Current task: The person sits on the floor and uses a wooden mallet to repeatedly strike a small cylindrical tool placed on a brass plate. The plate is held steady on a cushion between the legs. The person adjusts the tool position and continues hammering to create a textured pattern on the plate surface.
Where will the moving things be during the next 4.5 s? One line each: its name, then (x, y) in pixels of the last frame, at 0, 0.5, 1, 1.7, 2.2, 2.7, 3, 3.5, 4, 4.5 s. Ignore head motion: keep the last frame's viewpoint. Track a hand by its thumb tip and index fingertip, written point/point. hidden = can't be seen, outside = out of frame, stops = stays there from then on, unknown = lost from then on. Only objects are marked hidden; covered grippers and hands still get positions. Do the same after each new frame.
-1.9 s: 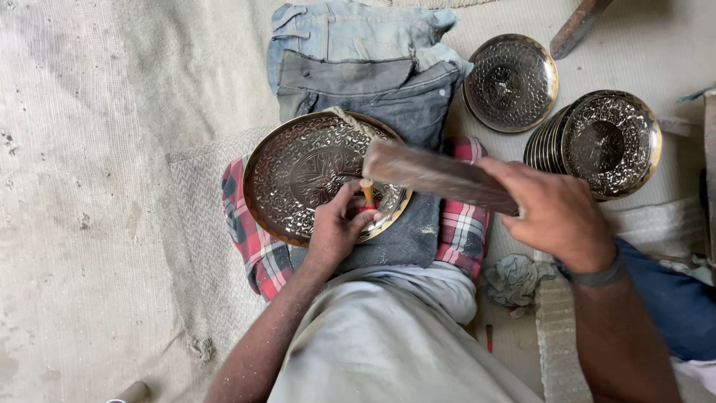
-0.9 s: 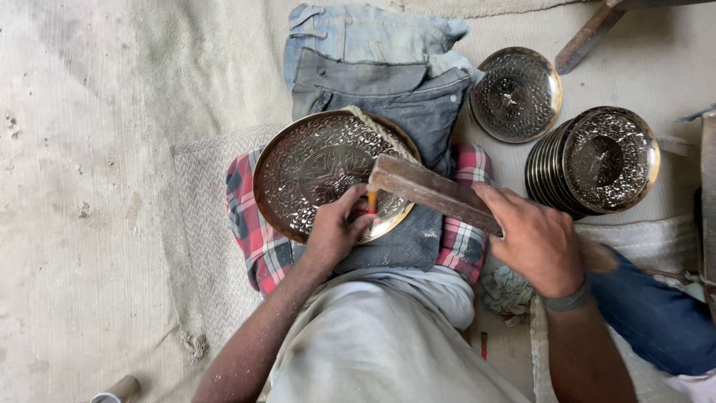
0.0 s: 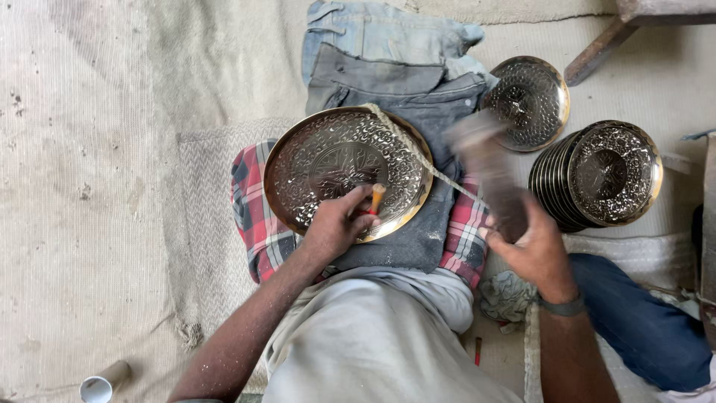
wooden mallet: (498, 190) (473, 205) (454, 216) (487, 207) (497, 212) (491, 219) (494, 220) (479, 234) (458, 242) (432, 249)
orange and red chisel: (376, 200) (374, 201) (372, 204) (376, 205) (376, 207) (374, 208) (374, 210) (370, 214) (366, 214) (363, 216)
left hand: (377, 222)/(374, 189) (376, 222)/(375, 190) (375, 226)/(374, 193) (371, 228)/(374, 199) (370, 229)/(373, 204) (365, 230)/(371, 203) (362, 231)/(373, 201) (360, 232)/(371, 205) (355, 230)/(370, 204) (352, 235)/(369, 209)
right hand: (483, 233)/(495, 194) (479, 242)/(486, 206) (478, 253)/(482, 207) (470, 258)/(479, 223) (469, 257)/(481, 229) (464, 257)/(477, 228) (462, 261)/(476, 234) (458, 266)/(474, 237) (457, 274)/(468, 245) (455, 279)/(469, 240)

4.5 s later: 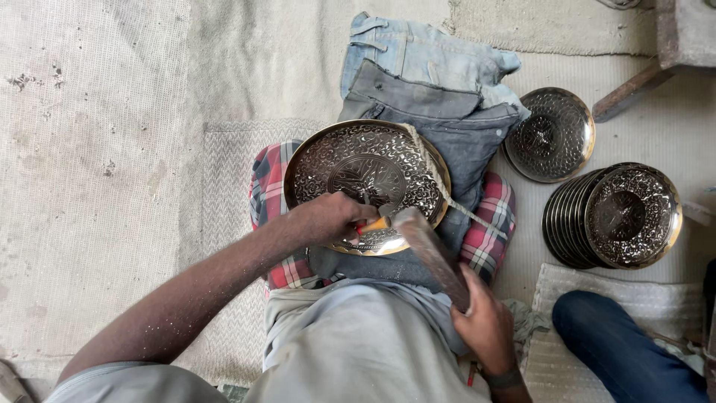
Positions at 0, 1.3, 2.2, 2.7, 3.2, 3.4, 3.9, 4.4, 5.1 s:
wooden mallet: (436, 266) (489, 128) (519, 243) (524, 240) (531, 232) (530, 240) (500, 249) (470, 251) (497, 249)
orange and red chisel: (373, 225) (369, 76) (401, 209) (406, 216) (406, 213) (405, 217) (403, 219) stops
large engraved brass plate: (367, 187) (375, 187) (393, 188) stops
pale twisted rope: (433, 171) (421, 144) (412, 171) stops
left hand: (359, 242)/(379, 218) (364, 95)/(375, 68) (398, 234)/(403, 201) (397, 238)/(407, 203) (395, 239)/(407, 209) (397, 239)/(408, 208) (393, 240)/(404, 212) (391, 240)/(405, 213) (386, 243)/(402, 216)
right hand: (456, 300)/(475, 262) (461, 189)/(488, 150) (479, 278)/(503, 261) (490, 272)/(515, 236) (493, 282)/(512, 251) (494, 279)/(513, 244) (488, 285)/(508, 249) (486, 291)/(501, 254) (477, 291)/(498, 263)

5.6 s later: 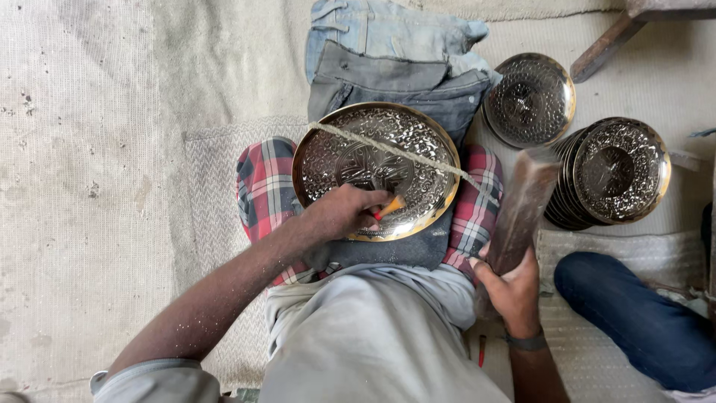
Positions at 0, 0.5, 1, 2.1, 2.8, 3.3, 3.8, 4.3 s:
wooden mallet: (517, 222) (494, 230) (453, 241) (446, 247) (475, 143) (482, 154) (531, 151) (504, 91)
orange and red chisel: (389, 208) (385, 210) (382, 211) (376, 212) (338, 180) (359, 161) (349, 178) (277, 85)
pale twisted rope: (392, 150) (392, 150) (392, 150) (392, 150) (392, 150) (389, 206) (403, 182) (380, 113)
left hand: (378, 227)/(390, 201) (375, 228)/(390, 201) (372, 226)/(389, 201) (365, 225)/(384, 204) (347, 204)/(342, 169) (344, 188)/(343, 166) (306, 190)/(338, 168) (301, 111)/(284, 82)
right hand: (472, 267)/(490, 240) (469, 268)/(484, 239) (465, 274)/(479, 244) (461, 279)/(475, 249) (452, 182)/(482, 152) (463, 211)/(478, 182) (488, 189)/(520, 157) (465, 121)/(490, 90)

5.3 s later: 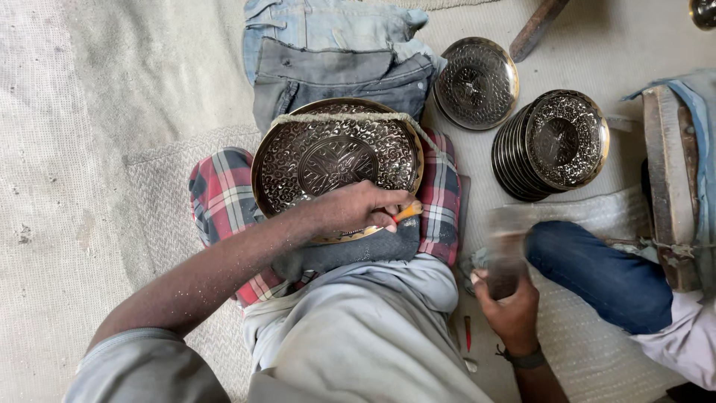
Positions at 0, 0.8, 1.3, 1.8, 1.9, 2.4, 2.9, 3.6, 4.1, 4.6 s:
wooden mallet: (505, 261) (495, 252) (459, 237) (465, 202) (477, 196) (455, 219) (486, 273) (469, 247) (447, 230) (481, 241)
orange and red chisel: (407, 213) (405, 228) (402, 219) (397, 203) (396, 200) (394, 204) (399, 238) (396, 223) (389, 213) (390, 226)
left hand: (394, 231)/(414, 206) (392, 238)/(419, 227) (390, 231)/(413, 207) (386, 223)/(400, 194) (385, 223)/(397, 192) (380, 227)/(397, 200) (381, 243)/(410, 235) (380, 235)/(408, 221) (375, 228)/(392, 203) (372, 234)/(399, 218)
right hand: (476, 277)/(490, 263) (473, 277)/(491, 257) (471, 270)/(486, 239) (484, 247)/(489, 209) (484, 234)/(491, 196) (477, 261)/(480, 221) (464, 280)/(485, 272) (458, 280)/(469, 258) (467, 265)/(472, 229) (459, 270)/(487, 239)

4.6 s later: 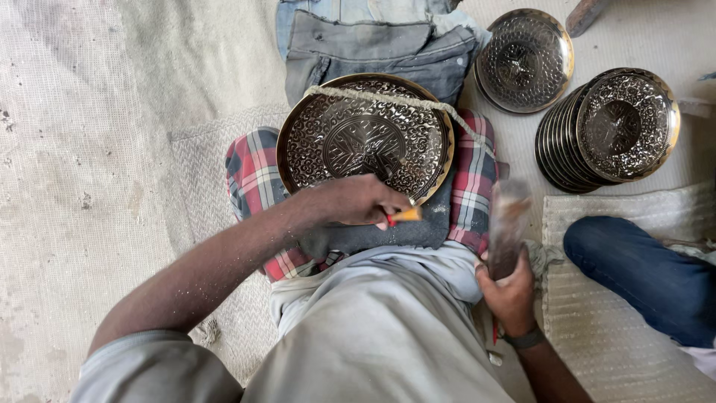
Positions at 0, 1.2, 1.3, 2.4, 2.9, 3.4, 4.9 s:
wooden mallet: (506, 236) (483, 255) (477, 242) (470, 209) (443, 89) (520, 239) (474, 220)
orange and red chisel: (404, 216) (398, 227) (394, 218) (378, 185) (376, 181) (416, 204) (408, 201)
left hand: (385, 224)/(414, 208) (381, 229)/(407, 221) (380, 222)/(404, 210) (372, 201)/(385, 178) (383, 206)/(381, 177) (403, 220)/(430, 193) (390, 219)/(416, 191)
right hand: (479, 266)/(512, 235) (469, 280)/(487, 250) (473, 273)/(487, 246) (467, 251)/(482, 214) (443, 138)/(467, 96) (488, 262)/(509, 238) (485, 260)/(499, 228)

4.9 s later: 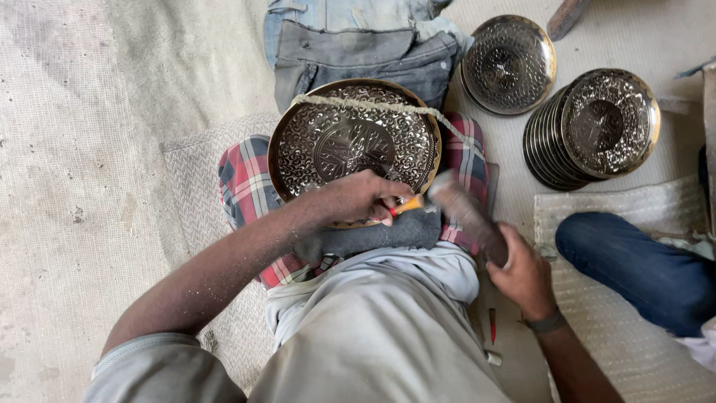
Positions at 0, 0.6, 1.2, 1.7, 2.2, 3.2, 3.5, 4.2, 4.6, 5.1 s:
wooden mallet: (472, 222) (478, 211) (483, 259) (455, 254) (492, 241) (489, 208) (491, 194) (461, 168) (513, 152) (503, 167)
orange and red chisel: (407, 205) (399, 196) (402, 235) (399, 226) (397, 218) (385, 201) (375, 174) (383, 180) stops
left hand: (390, 223)/(415, 195) (388, 218)/(404, 190) (386, 238)/(416, 232) (383, 231)/(412, 221) (379, 225)/(407, 211) (372, 217)/(387, 195) (377, 198)/(374, 169) (383, 203)/(378, 174) (383, 205)/(378, 178) (380, 209)/(377, 180)
right hand: (485, 261)/(497, 229) (488, 251)/(496, 214) (472, 282)/(492, 257) (469, 281)/(486, 253) (470, 275)/(484, 243) (468, 256)/(477, 224) (467, 245)/(490, 205) (489, 204)/(488, 163) (487, 206)/(496, 163) (479, 220)/(487, 184)

